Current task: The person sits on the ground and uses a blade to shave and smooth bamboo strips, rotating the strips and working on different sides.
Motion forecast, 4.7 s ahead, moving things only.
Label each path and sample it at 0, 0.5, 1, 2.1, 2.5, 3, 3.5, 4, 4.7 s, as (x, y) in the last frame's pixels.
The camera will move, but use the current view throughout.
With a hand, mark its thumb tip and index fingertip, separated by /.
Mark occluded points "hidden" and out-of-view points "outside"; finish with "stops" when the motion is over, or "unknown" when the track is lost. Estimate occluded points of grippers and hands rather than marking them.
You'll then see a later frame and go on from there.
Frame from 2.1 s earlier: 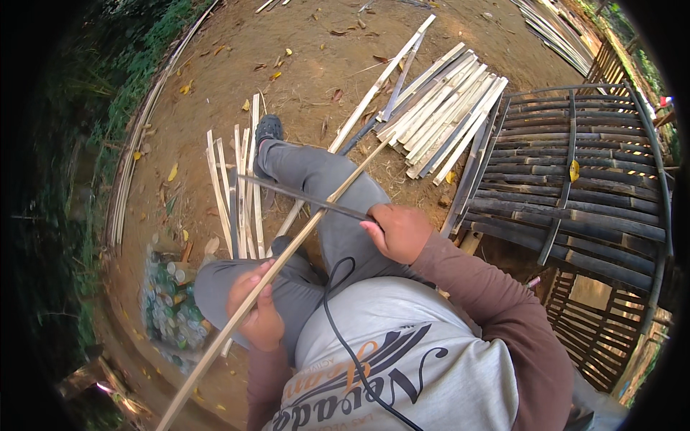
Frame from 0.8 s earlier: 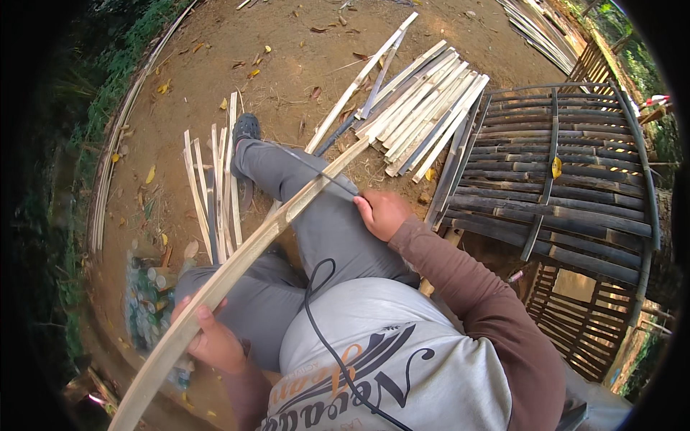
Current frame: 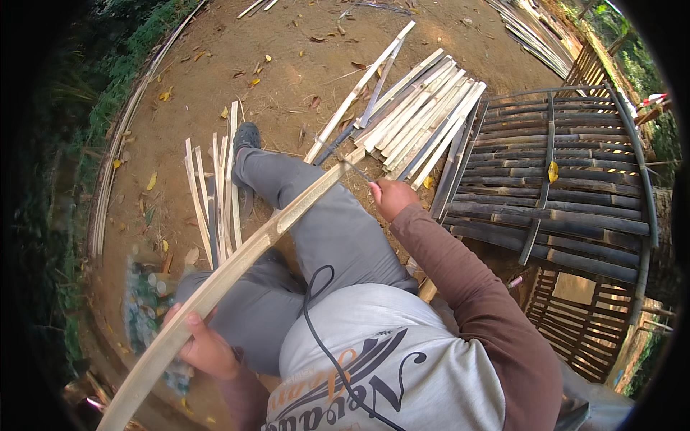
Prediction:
pale flat bamboo strip: (260, 240) (257, 238) (268, 243) (283, 237) (286, 246) (297, 238) stops
long dark knife: (356, 170) (366, 153) (416, 161) (339, 202) (300, 249) (344, 205) (328, 214) (324, 218) (316, 218)
left hand: (188, 314)/(175, 301) (187, 311)/(175, 297) (200, 325)/(187, 314) (236, 322)/(218, 322) (251, 318)/(241, 324) (255, 310)/(244, 319) (258, 320)/(245, 331) (251, 322)/(239, 331) (249, 313)/(238, 322)
right hand: (375, 182)/(383, 190) (378, 173)/(385, 181) (421, 162)/(411, 174) (360, 226)/(358, 210) (346, 260)/(339, 241) (360, 233)/(359, 220) (349, 246)/(345, 230) (349, 236)/(350, 225) (349, 244)/(346, 229)

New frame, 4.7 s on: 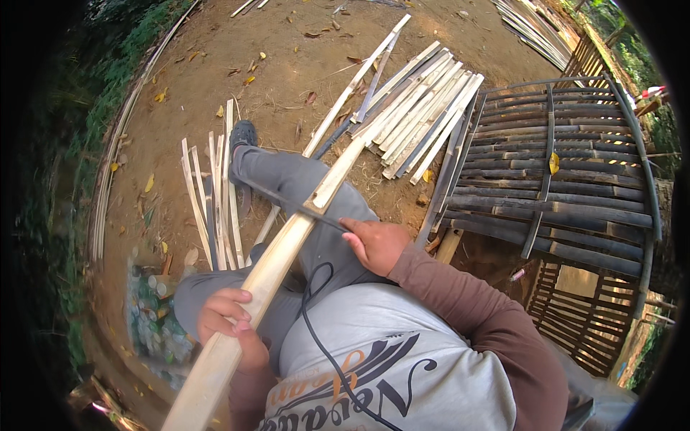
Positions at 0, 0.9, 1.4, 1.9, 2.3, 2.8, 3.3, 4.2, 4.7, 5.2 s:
pale flat bamboo strip: (290, 237) (292, 243) (306, 245) (321, 241) (328, 240) (336, 235) (334, 233) (326, 214) (306, 206) (308, 179)
long dark knife: (313, 214) (312, 219) (364, 192) (368, 197) (375, 199) (373, 193) (369, 198) (417, 149) (390, 121) (388, 113)
left hand: (245, 314)/(233, 324) (226, 336)/(214, 343) (246, 342)/(232, 351) (264, 303)/(250, 315) (284, 294)/(269, 307) (292, 293)/(278, 305) (287, 294)/(272, 306) (266, 273)/(260, 252) (285, 314)/(262, 279) (277, 287)/(261, 276)
right hand: (347, 240)/(343, 224) (357, 232)/(356, 217) (388, 216)/(386, 213) (391, 217)/(393, 218) (391, 223)/(390, 222) (391, 215)/(391, 216) (392, 215)/(391, 216) (399, 152)/(396, 155) (377, 125)/(375, 127) (380, 118)/(373, 124)

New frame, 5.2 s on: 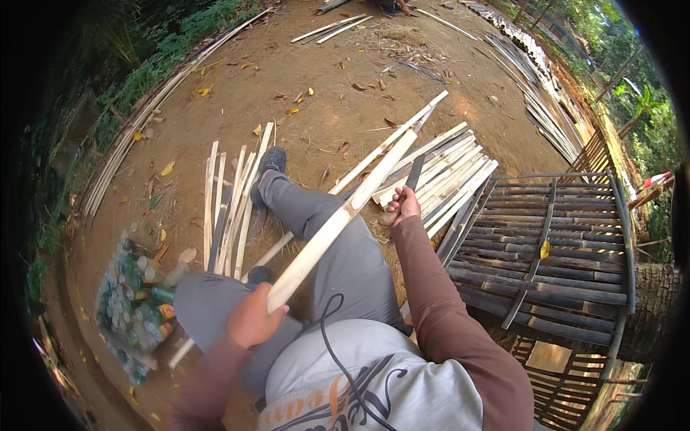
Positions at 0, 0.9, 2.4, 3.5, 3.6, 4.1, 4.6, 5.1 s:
pale flat bamboo strip: (337, 223) (362, 208) (364, 212) (361, 212) (359, 212) (364, 210) stops
long dark knife: (411, 183) (368, 216) (395, 185) (390, 192) (399, 187) (407, 201) (404, 184) (473, 163)
left hand: (284, 309)/(270, 296) (321, 283)/(299, 277) stops
right hand: (403, 186)/(396, 190) (390, 231)/(408, 234) (405, 201)/(416, 213) (408, 206)/(420, 211) (418, 200)/(428, 206) (426, 223)/(432, 238) (404, 212)/(414, 223) (465, 171)/(461, 185)

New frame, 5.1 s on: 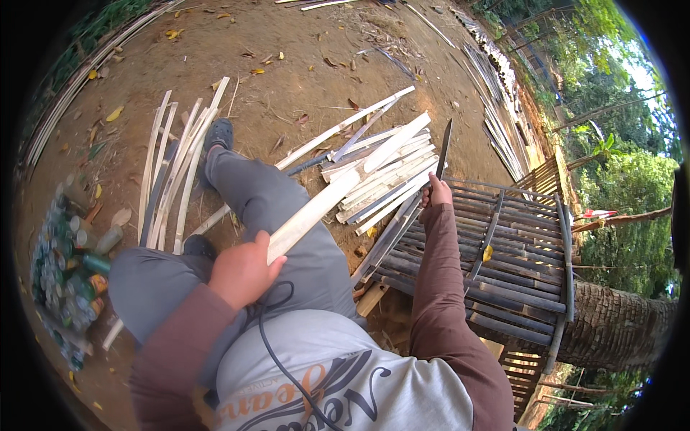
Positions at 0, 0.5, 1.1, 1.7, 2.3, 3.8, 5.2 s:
long dark knife: (442, 162) (383, 166) (367, 180) (361, 179) (369, 167) (368, 175) (359, 180)
right hand: (433, 168)/(424, 180) (392, 187)/(387, 200) (379, 195)/(378, 209) (376, 193)/(379, 208) (376, 187)/(377, 201) (377, 186)/(378, 202) (374, 196)/(377, 210)

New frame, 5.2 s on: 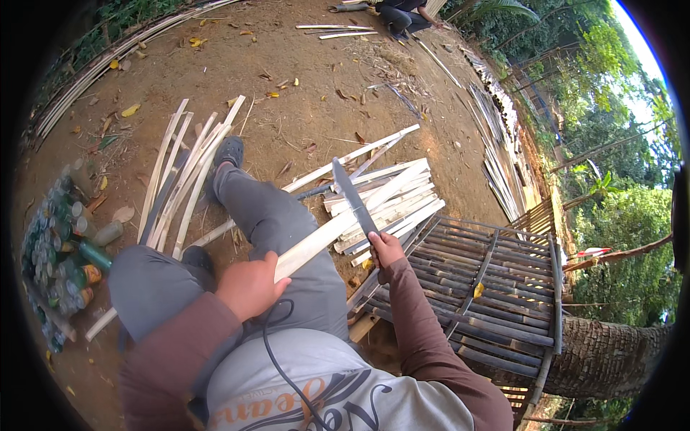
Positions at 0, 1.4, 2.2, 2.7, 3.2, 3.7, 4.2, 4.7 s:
pale flat bamboo strip: (344, 221) (338, 218) (326, 205) (273, 114) (213, 110) (219, 119) (268, 176) (292, 222)
long dark knife: (361, 212) hidden (332, 297) (335, 297) (334, 296) (331, 303) stops
left hand: (288, 283)/(269, 271) (284, 277)/(264, 265) (275, 257)/(254, 244) (215, 179)/(199, 168) (176, 165)/(165, 170) (177, 175)/(165, 176) (196, 252)/(177, 241) (229, 286)/(207, 273)
right hand: (374, 228)/(376, 242) (343, 287)/(351, 283) (330, 314)/(328, 310) (328, 311)/(325, 314) (326, 310)/(323, 310) (334, 299)/(334, 301) (353, 305)/(357, 300) (357, 299)/(361, 295)

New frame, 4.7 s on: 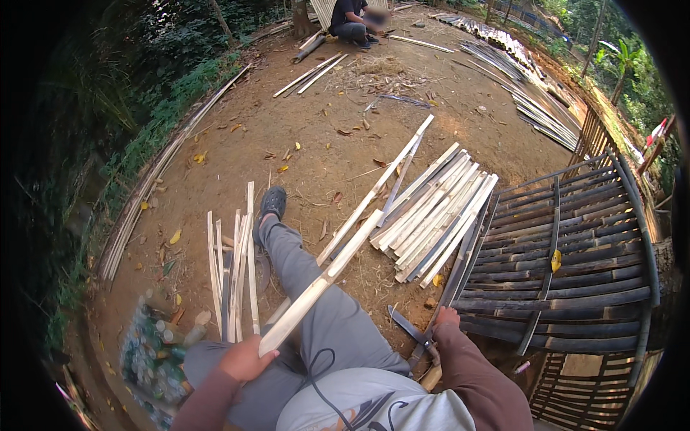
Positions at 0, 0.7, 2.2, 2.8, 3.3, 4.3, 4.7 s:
pale flat bamboo strip: (320, 284) (317, 284) (336, 278) (355, 276) (351, 278) stops
long dark knife: (416, 334) (416, 334) (408, 284) (359, 274) (354, 270) (351, 275) (372, 253)
left hand: (278, 353)/(262, 347) (273, 357)/(259, 348) (296, 349)/(277, 341) (318, 340)/(300, 333) stops
right hand: (439, 320)/(443, 313) (441, 311)/(449, 305) (409, 306)/(411, 312) (376, 290)/(389, 291) (376, 283)/(388, 286) (369, 281)/(389, 286) (381, 274)/(398, 279)

